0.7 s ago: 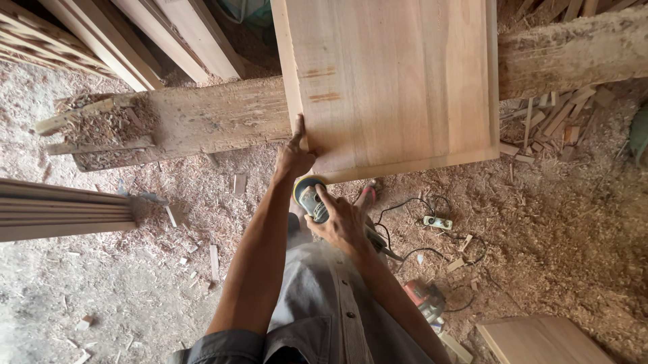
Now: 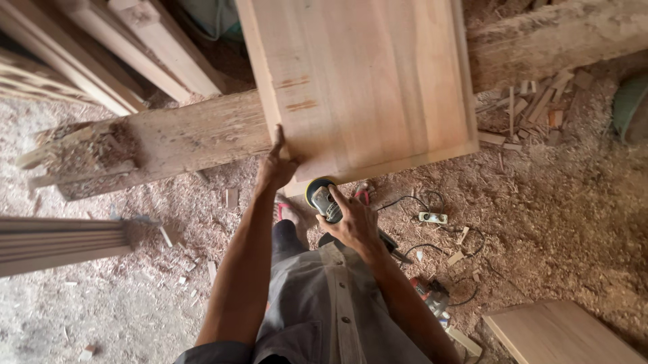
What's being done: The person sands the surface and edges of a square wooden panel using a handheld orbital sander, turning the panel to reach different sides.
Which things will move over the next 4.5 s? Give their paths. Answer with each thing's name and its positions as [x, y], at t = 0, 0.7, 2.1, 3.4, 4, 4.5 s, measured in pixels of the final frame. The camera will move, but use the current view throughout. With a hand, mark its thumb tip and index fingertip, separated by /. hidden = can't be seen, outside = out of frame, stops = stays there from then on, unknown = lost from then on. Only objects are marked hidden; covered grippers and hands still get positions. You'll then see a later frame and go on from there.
square wooden panel: [359, 73] [348, 75] [328, 75] [140, 125] [288, 172] [291, 151]
handheld sander with yellow disc: [334, 209] [446, 176] [519, 182] [491, 186] [509, 170] [529, 173]
left hand: [300, 160]/[274, 125] [281, 165]/[261, 132] [286, 183]/[290, 195] [23, 166]/[30, 194] [332, 176]/[324, 152] [370, 158]/[366, 137]
right hand: [321, 217]/[333, 184] [435, 186]/[454, 159] [545, 157]/[555, 154] [511, 162]/[524, 153] [539, 136]/[522, 135] [565, 143]/[553, 142]

